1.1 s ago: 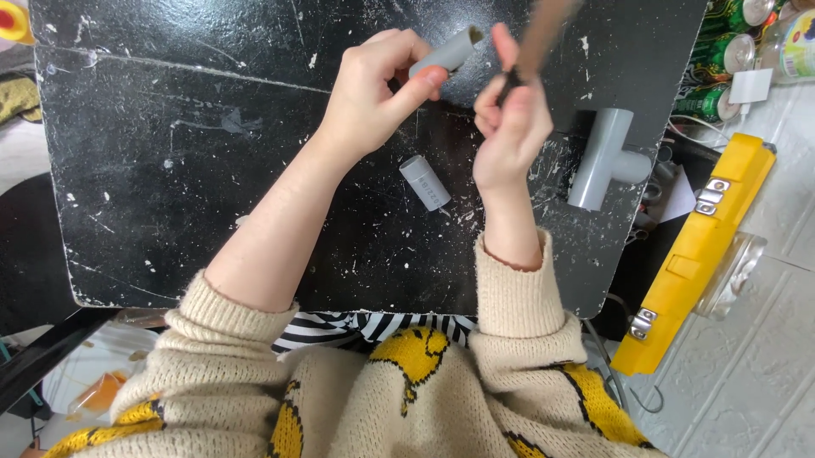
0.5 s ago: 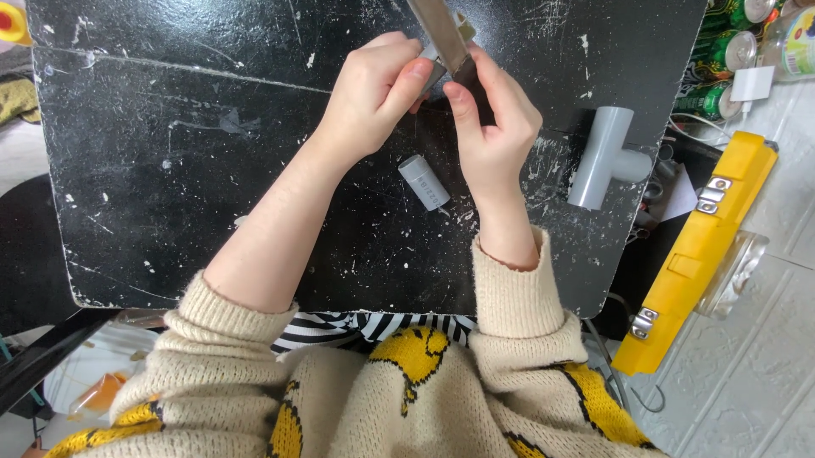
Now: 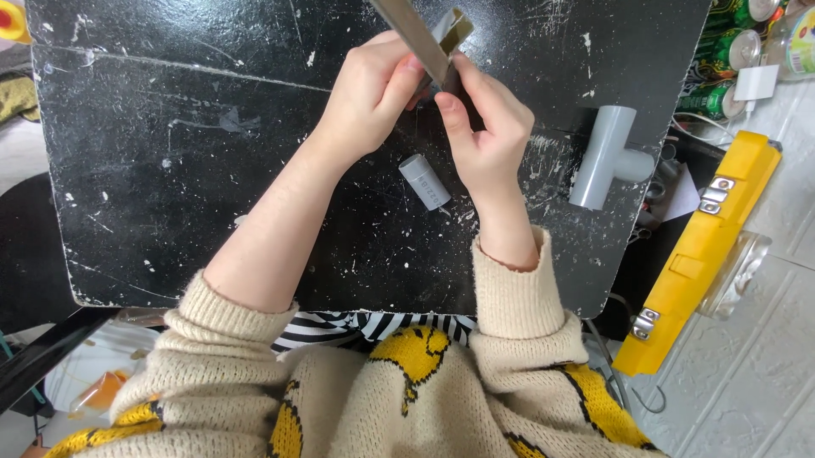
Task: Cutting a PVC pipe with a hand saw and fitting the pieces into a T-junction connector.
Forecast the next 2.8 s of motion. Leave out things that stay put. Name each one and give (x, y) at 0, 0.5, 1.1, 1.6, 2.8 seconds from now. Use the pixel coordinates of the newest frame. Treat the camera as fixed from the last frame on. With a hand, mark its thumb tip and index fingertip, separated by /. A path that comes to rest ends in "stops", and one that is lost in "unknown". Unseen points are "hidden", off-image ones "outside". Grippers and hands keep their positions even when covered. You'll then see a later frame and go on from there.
gray PVC pipe piece with notched end: (439, 45) (443, 47) (436, 46) (453, 33) hidden
flat metal file with black handle: (422, 43) (424, 37) (407, 42) (436, 16) (523, 142)
left hand: (421, 54)/(410, 94) (425, 60)/(413, 94) (415, 56)/(420, 101) (435, 67)/(436, 80) (468, 103)/(455, 98)
right hand: (445, 97)/(454, 60) (443, 97)/(463, 42) (433, 110)/(451, 34) (448, 99)/(454, 32) (523, 97)/(530, 119)

